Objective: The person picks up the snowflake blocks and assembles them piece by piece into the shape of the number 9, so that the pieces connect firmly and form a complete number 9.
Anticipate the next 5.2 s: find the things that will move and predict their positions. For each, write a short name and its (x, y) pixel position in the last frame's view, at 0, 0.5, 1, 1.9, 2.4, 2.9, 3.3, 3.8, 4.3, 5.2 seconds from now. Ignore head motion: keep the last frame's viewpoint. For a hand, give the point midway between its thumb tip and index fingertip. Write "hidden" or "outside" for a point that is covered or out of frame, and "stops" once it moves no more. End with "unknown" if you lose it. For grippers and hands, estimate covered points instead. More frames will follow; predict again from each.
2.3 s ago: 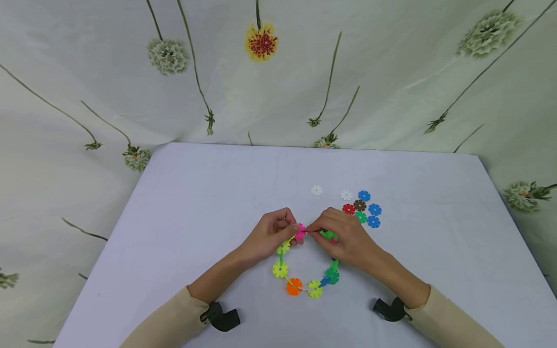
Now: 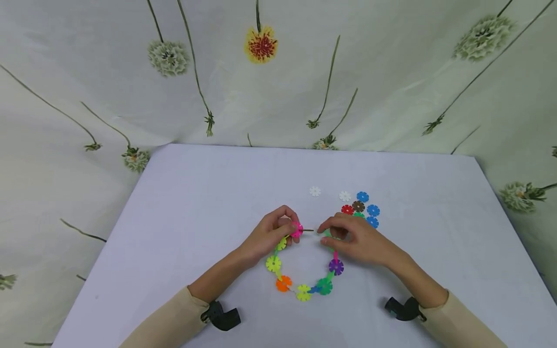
white snowflake block: (315, 191) (315, 191) (315, 203) (317, 234) (316, 230) (307, 227) (306, 232) (306, 229) (307, 227) (305, 219)
left hand: (287, 225) (297, 231) (293, 231) (293, 234) (291, 231) (284, 227) (291, 227) (290, 226) (292, 225) (290, 214)
right hand: (310, 238) (307, 196) (306, 201) (305, 231) (304, 220) (309, 236) (310, 241) (308, 243) (307, 240) (308, 228)

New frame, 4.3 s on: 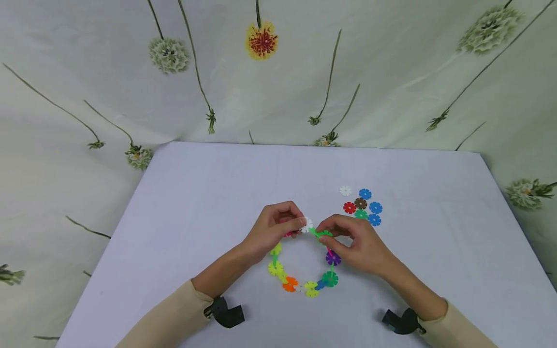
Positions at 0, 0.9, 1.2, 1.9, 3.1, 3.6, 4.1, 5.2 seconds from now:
multicolored snowflake block ring: (305, 258) (304, 249) (311, 215) (309, 195) (302, 215) (295, 205) (288, 214) (287, 223)
white snowflake block: (307, 224) (305, 216) (332, 187) (340, 191) (322, 220) (308, 198) hidden hidden
green snowflake block: (361, 215) (361, 215) (361, 215) (361, 215) (357, 220) (329, 238) (322, 228) (326, 226)
left hand: (293, 223) (291, 211) (278, 199) (295, 224) (293, 228) (298, 223) stops
right hand: (308, 238) (310, 225) (330, 204) (340, 201) (341, 223) (314, 235) (312, 226) (319, 230)

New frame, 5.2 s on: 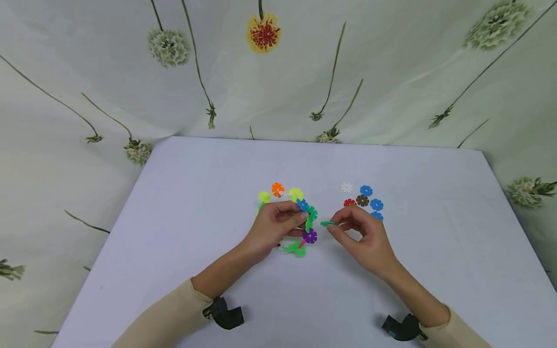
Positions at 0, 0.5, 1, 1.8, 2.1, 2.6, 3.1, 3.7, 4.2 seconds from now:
multicolored snowflake block ring: (288, 220) (291, 228) (301, 240) (299, 250) (299, 260) stops
white snowflake block: hidden hidden (296, 271) (300, 282) (297, 295) (300, 301) (310, 296) stops
green snowflake block: (327, 223) (320, 225) (334, 225) (337, 219) (328, 222) (321, 228) (314, 221) stops
red snowflake block: (350, 203) (350, 203) (350, 203) (350, 203) (350, 203) (350, 203) (350, 203) (349, 204) (334, 215)
right hand: (320, 227) (313, 226) (322, 228) (328, 222) (320, 226) (315, 233) (336, 207) (340, 205) (327, 211)

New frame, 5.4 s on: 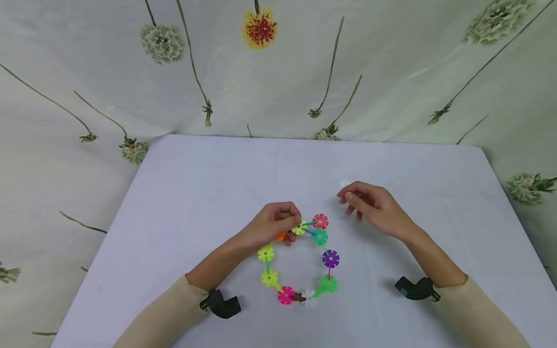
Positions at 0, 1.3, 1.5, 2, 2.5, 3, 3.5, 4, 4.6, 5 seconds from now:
multicolored snowflake block ring: (298, 262) (293, 265) (293, 265) (296, 266) (292, 267) (292, 268) (294, 270) (310, 278) (306, 278) (305, 277)
white snowflake block: (309, 298) (303, 300) (304, 300) (306, 302) (303, 303) (301, 304) (302, 307) (330, 300) stops
green snowflake block: (309, 223) (304, 227) (305, 227) (307, 228) (304, 227) (303, 228) (305, 231) (307, 239) hidden hidden
red snowflake block: (320, 221) (316, 225) (316, 225) (319, 225) (314, 225) (314, 226) (316, 228) (317, 231) (312, 232) (309, 232)
brown snowflake block: hidden (362, 201) (354, 208) (335, 223) (328, 222) (326, 223) (328, 225) (323, 222) (317, 221) (315, 221)
left hand: (290, 223) (285, 226) (285, 226) (288, 227) (284, 227) (284, 227) (288, 229) (299, 232) stops
right hand: (332, 198) (354, 199) (345, 207) (328, 225) (321, 226) (317, 226) (318, 228) (315, 224) (349, 208) (363, 217)

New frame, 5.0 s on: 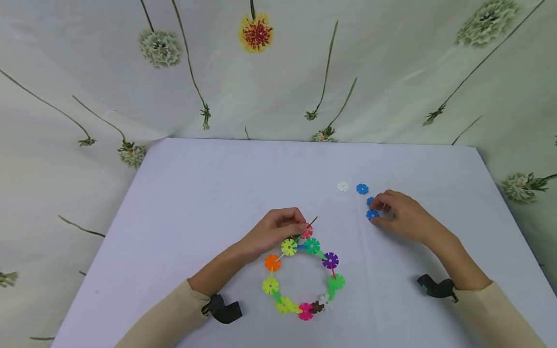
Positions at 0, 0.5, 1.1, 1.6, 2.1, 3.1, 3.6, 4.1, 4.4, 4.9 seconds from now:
white snowflake block: (325, 302) (325, 304) (325, 307) (325, 308) (317, 312) (317, 302) (320, 310) stops
red snowflake block: (306, 232) (307, 234) (309, 235) (308, 236) (308, 237) (290, 233) (293, 238) stops
brown snowflake block: (312, 221) (314, 223) (316, 225) (315, 227) (316, 228) (295, 223) hidden hidden hidden hidden
blue snowflake block: (372, 215) (358, 214) (327, 217) (327, 221) (325, 222) (304, 214) (307, 220) stops
blue snowflake block: (371, 201) (371, 201) (371, 201) (371, 201) (371, 201) (371, 201) (369, 203) (335, 213) (321, 218) (316, 218)
left hand: (294, 229) (295, 231) (296, 231) (297, 233) (298, 233) (290, 214) (294, 219) stops
right hand: (360, 217) (349, 212) (318, 211) (316, 216) (312, 217) (355, 197) (358, 202) (329, 213) (316, 217) (311, 219)

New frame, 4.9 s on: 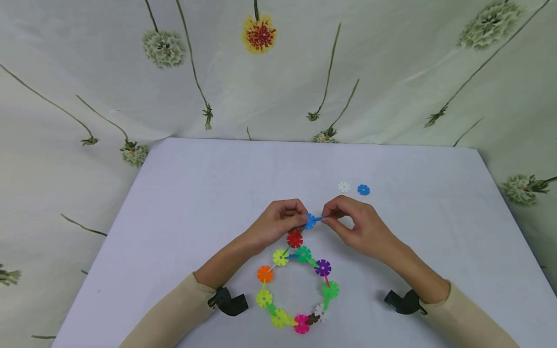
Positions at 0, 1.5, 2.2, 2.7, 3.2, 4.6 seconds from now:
red snowflake block: (295, 240) (290, 241) (291, 240) (291, 240) (290, 240) (282, 249)
brown snowflake block: hidden (294, 230) (295, 229) (295, 229) hidden (287, 239)
blue snowflake block: (309, 221) (303, 221) (304, 222) (304, 221) (303, 222) (293, 231)
white snowflake block: (344, 187) (344, 186) (335, 214) (326, 218) (323, 220) (313, 221)
right hand: (312, 220) (333, 186) (326, 209) (318, 213) (314, 216) (344, 194)

